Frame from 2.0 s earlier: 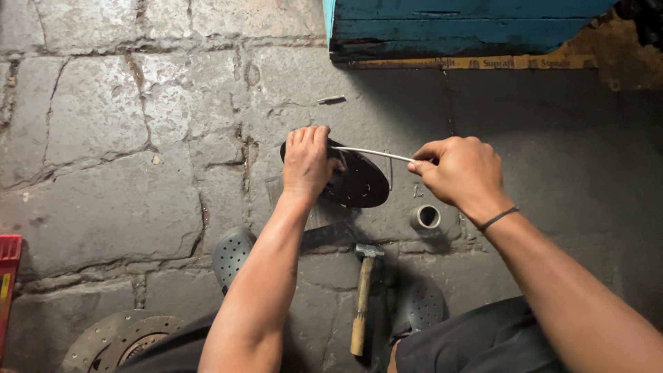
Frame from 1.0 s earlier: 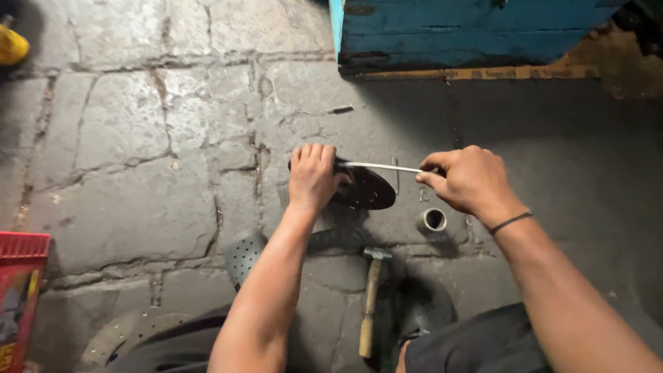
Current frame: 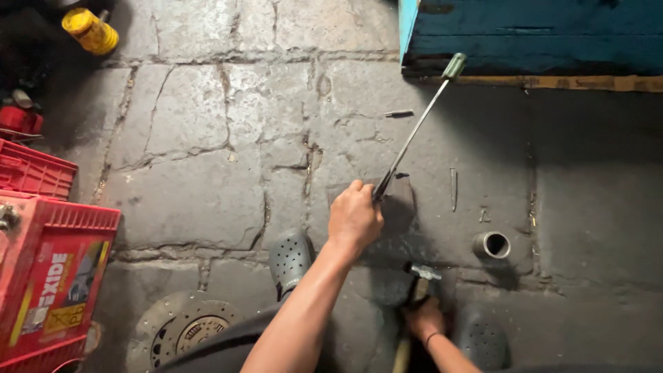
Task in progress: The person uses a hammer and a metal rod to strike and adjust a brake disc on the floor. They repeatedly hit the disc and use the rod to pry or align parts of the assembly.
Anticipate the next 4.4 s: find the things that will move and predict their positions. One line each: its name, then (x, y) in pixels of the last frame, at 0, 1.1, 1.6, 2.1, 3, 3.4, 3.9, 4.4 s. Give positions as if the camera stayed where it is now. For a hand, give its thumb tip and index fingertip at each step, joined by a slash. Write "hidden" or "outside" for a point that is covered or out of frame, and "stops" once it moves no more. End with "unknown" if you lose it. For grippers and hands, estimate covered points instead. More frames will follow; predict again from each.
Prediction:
dark metal clutch disc: (377, 194) (393, 189) (368, 204) (377, 188) (375, 180) (379, 170) (382, 155) (385, 166)
long green-handled screwdriver: (420, 122) (455, 135) (515, 151) (587, 171) (587, 171) (587, 171) (553, 186) (524, 199)
wooden-handled hammer: (412, 311) (515, 178) (496, 252) (476, 243) (399, 321) stops
left hand: (374, 199)/(370, 196) (394, 199)/(394, 187) (386, 219)/(386, 214) (377, 194)/(377, 188) (376, 178)/(366, 172) (373, 180)/(365, 171) (374, 166)/(366, 159) (383, 174)/(376, 172)
right hand: (399, 307)/(426, 302) (499, 172)/(505, 165) (465, 220)/(479, 224) (443, 215)/(452, 213) (439, 240)/(448, 247) (536, 183)/(547, 170) (531, 200)/(537, 182) (520, 208)/(524, 197)

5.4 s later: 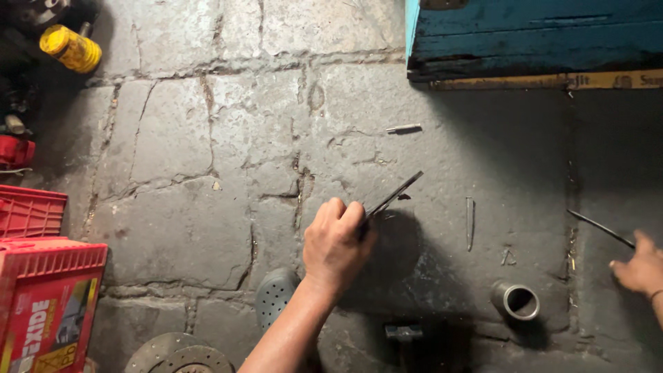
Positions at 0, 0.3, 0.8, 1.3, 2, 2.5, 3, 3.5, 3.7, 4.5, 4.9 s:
dark metal clutch disc: (377, 207) (377, 211) (370, 240) (380, 255) (367, 248) (376, 243) (397, 248) (400, 246) (403, 247) (413, 245) (409, 253)
long green-handled screwdriver: (620, 238) (604, 259) (642, 324) outside (511, 338) (395, 333) (379, 316) (391, 292) (393, 300) (367, 313) (369, 309)
left hand: (372, 222)/(356, 221) (373, 227)/(356, 226) (376, 248)/(375, 239) (370, 278)/(378, 268) (353, 231)/(339, 209) (345, 221)/(334, 211) (337, 226)/(351, 235) (338, 225)/(344, 233) (339, 223)/(345, 233) (347, 226)/(353, 241) (350, 234)/(349, 246)
right hand: (595, 250)/(631, 205) (601, 273)/(623, 265) (624, 330)/(632, 320) outside outside/(562, 355) outside/(417, 338) (396, 358)/(391, 321) (423, 332)/(406, 294) (405, 324)/(412, 308) (366, 336)/(376, 312) (369, 333)/(379, 306)

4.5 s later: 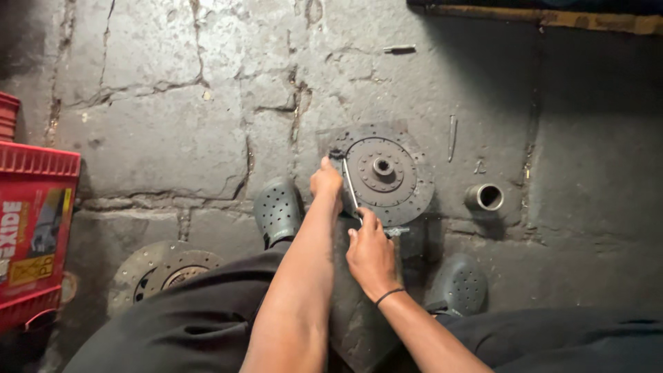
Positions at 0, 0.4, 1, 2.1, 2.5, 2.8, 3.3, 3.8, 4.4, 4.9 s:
dark metal clutch disc: (381, 174) (382, 171) (384, 173) (387, 168) (395, 150) (397, 147) (402, 142) (403, 144) (420, 153) (406, 143)
long green-handled screwdriver: (355, 202) (359, 194) (360, 189) (371, 183) (384, 181) (412, 167) (434, 153) (442, 146) (507, 139) (471, 149)
left hand: (323, 156)/(326, 174) (331, 153)/(327, 169) (338, 155)/(333, 172) (342, 147)/(338, 162) (377, 125)/(368, 139) (399, 121)/(384, 134) (419, 112)/(394, 129) (435, 146)/(399, 117) (449, 157)/(426, 120) (444, 153)/(406, 112)
right hand: (351, 228)/(360, 207) (355, 221)/(364, 199) (357, 209)/(366, 188) (373, 208)/(377, 186) (377, 192)/(386, 176) (417, 188)/(417, 170) (440, 172)/(443, 157) (459, 164)/(452, 152) (530, 162)/(514, 135) (483, 160)/(485, 158)

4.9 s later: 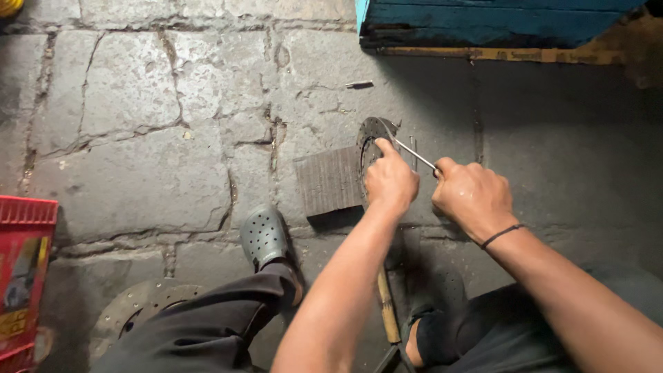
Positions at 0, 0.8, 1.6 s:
long green-handled screwdriver: (430, 165) (419, 155) (416, 157)
left hand: (410, 171)/(373, 140) (382, 168)/(360, 144) (377, 165)/(352, 139)
right hand: (440, 172)/(442, 171) (427, 165)/(449, 179) (421, 163)/(435, 174)

